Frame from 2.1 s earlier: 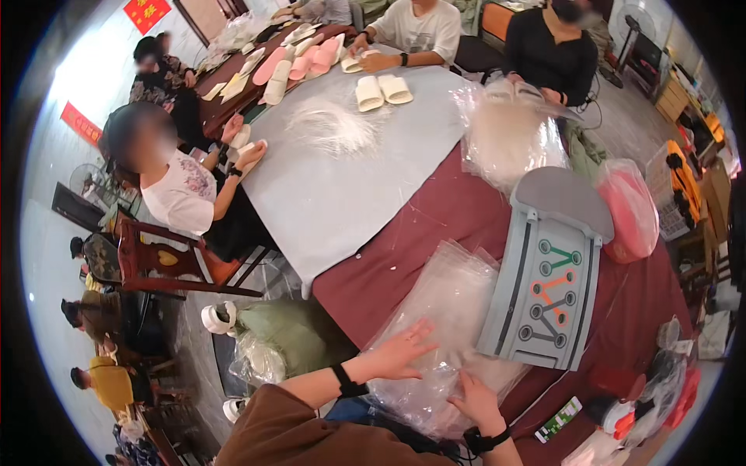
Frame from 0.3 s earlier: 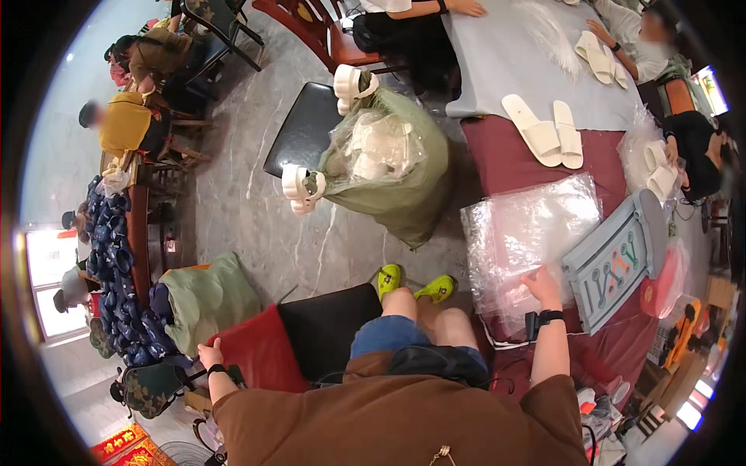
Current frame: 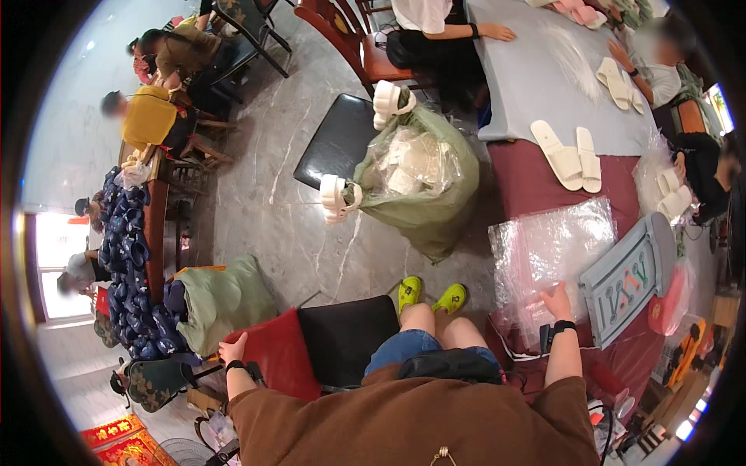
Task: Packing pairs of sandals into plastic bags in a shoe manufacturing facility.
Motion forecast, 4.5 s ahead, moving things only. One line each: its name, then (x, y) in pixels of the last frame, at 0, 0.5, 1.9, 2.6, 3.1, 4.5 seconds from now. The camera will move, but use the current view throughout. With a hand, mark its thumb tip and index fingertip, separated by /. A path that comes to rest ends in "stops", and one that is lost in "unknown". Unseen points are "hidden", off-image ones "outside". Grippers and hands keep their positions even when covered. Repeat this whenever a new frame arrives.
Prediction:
white clog with colorful charms: (390, 103) (390, 103) (555, 152) (632, 238) (549, 279) (558, 280)
white clog with colorful charms: (337, 197) (337, 197) (323, 209) (325, 185) (323, 199) (351, 142)
chair with red back and black seat: (315, 346) (289, 339) hidden hidden hidden hidden
left hand: (244, 336)/(217, 343) (349, 258)/(328, 228) (313, 220)/(295, 215) (314, 210)/(296, 182) (311, 210)/(290, 190) (328, 184)/(305, 165)
right hand: (541, 294)/(564, 279) (530, 240)/(541, 227) (567, 209)/(575, 206) (643, 269)/(633, 265) (559, 317)/(541, 307) (554, 320)/(544, 317)

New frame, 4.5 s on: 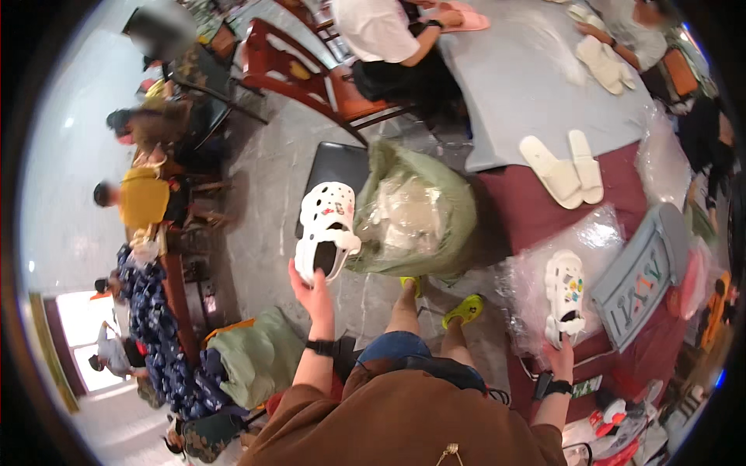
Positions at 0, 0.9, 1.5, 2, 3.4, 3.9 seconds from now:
white clog with colorful charms: (564, 296) (546, 288) (560, 300) stops
white clog with colorful charms: (326, 230) (606, 263) stops
green woven sack of bagged sandals: (413, 216) (413, 216) (413, 216) (402, 221) (429, 250) (443, 277)
left hand: (318, 272)/(292, 259) (580, 292)/(569, 281) (330, 271)/(338, 281) (342, 262)/(350, 264) (375, 301)/(374, 302) (366, 298)/(363, 295)
right hand: (566, 331)/(556, 328) (544, 337)/(552, 338) (423, 151)/(420, 155) (375, 146)/(387, 146) (472, 246)/(482, 248) (489, 313)/(494, 316)

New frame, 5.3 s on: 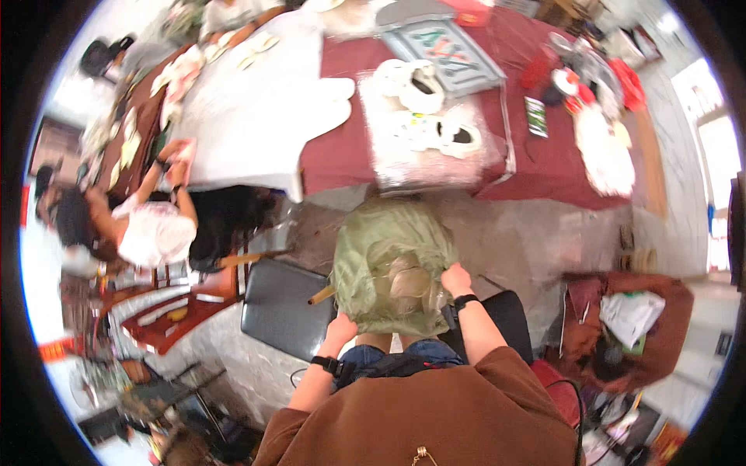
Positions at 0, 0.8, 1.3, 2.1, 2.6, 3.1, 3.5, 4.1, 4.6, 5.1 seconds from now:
green woven sack of bagged sandals: (394, 266) (390, 265) (394, 281) (383, 407) outside (239, 460) (158, 420) (109, 365) (88, 342) (78, 327)
left hand: (351, 322)/(345, 317) (352, 317)/(345, 309) (374, 330)/(369, 328) (370, 436)/(372, 431) outside outside (173, 443)/(170, 439) (113, 385)/(113, 382) (94, 360)/(94, 358) (81, 346)/(82, 345)
right hand: (448, 271)/(453, 268) (437, 272)/(444, 268) (466, 274)/(470, 273) (452, 363)/(457, 352) (337, 420)/(344, 408) (240, 406)/(246, 398) (155, 373)/(159, 367) (110, 331)/(114, 326) (90, 313)/(91, 312) (85, 305)/(87, 304)

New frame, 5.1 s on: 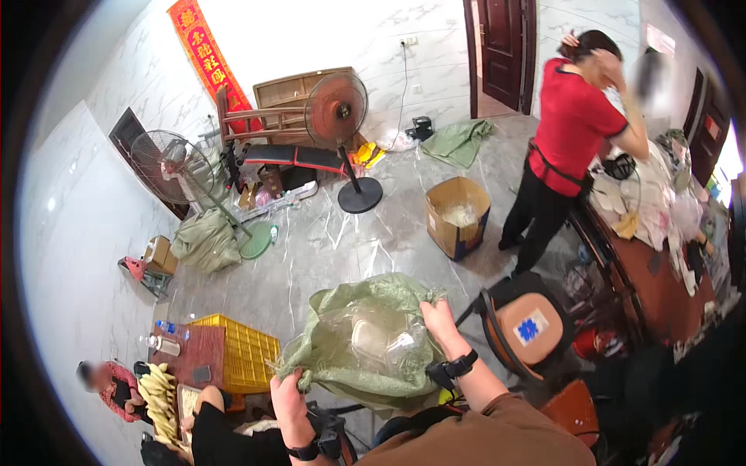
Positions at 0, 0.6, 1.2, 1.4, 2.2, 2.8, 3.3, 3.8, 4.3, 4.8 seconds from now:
green woven sack of bagged sandals: (365, 341) (350, 209) (398, 140) (420, 123) (499, 149) (503, 161) (506, 173) (498, 157) (496, 226) (499, 218)
left hand: (296, 368)/(297, 358) (310, 192)/(311, 191) (369, 118)/(367, 118) (392, 95)/(394, 94) (470, 121)/(472, 126) (488, 144)/(486, 147) (494, 146)/(492, 150) (491, 143)/(490, 147) (453, 144)/(452, 147) (443, 165)/(441, 166)
right hand: (424, 301)/(424, 298) (392, 185)/(392, 188) (429, 131)/(431, 137) (450, 121)/(450, 126) (523, 146)/(527, 152) (505, 160)/(517, 168) (504, 186)/(507, 196) (478, 136)/(492, 137) (475, 222)/(486, 222) (491, 208)/(494, 207)

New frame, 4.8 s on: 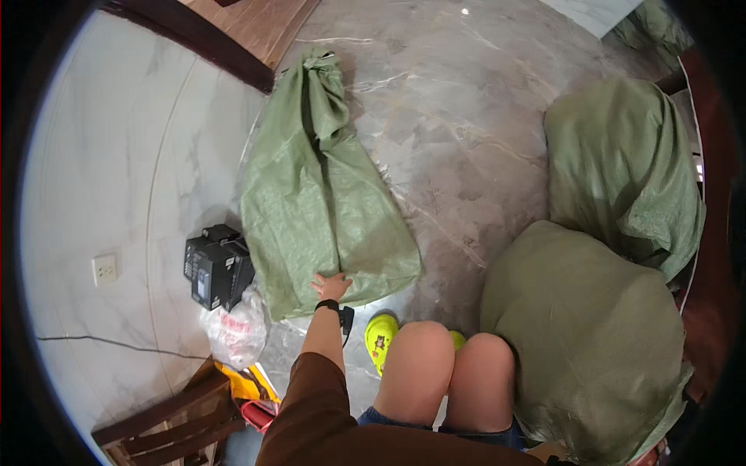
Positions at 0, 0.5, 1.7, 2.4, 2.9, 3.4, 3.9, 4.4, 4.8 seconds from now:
green woven sack of bagged sandals: (583, 344) (573, 349) (586, 363) (632, 355) (616, 360) stops
empty green woven sack: (323, 204) (355, 228) (490, 257) (532, 364) (510, 359) (447, 257) (484, 416) outside hidden
left hand: (352, 282)/(343, 275) (306, 309)/(304, 300) (551, 335)/(534, 323) (662, 303)/(647, 275) (680, 324)/(655, 277) (475, 361)/(513, 268) outside outside outside
right hand: (585, 383)/(585, 368) (597, 439)/(606, 428) (556, 453)/(546, 444) (609, 424)/(601, 414) outside/(573, 456) outside outside outside outside

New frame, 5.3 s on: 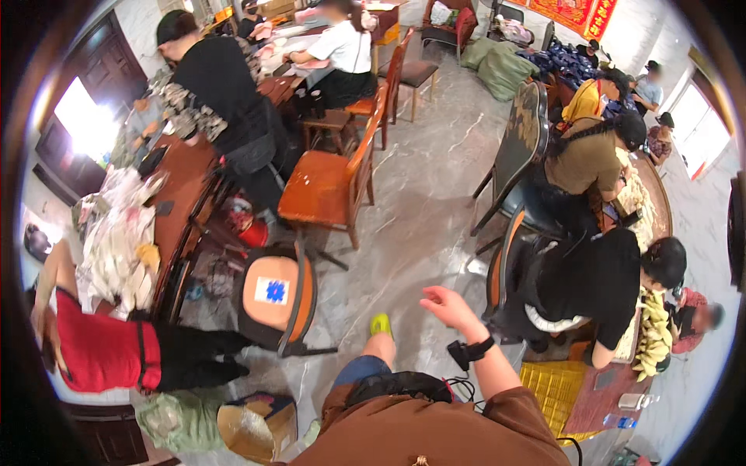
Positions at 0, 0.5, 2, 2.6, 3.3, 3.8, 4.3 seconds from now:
empty green woven sack: hidden hidden (413, 97) (441, 75) (449, 61) (410, 12) (395, 2)
left hand: (330, 455)/(321, 451) (334, 325)/(325, 327) (436, 100)/(434, 105) (456, 74)/(457, 78) (460, 56)/(461, 59) (406, 10)/(405, 13) outside
right hand: (423, 301)/(427, 290) (429, 154)/(429, 152) (476, 33)/(476, 34) (448, 16)/(446, 17) (410, 13)/(406, 15) (395, 12)/(386, 13) (391, 11)/(382, 15)

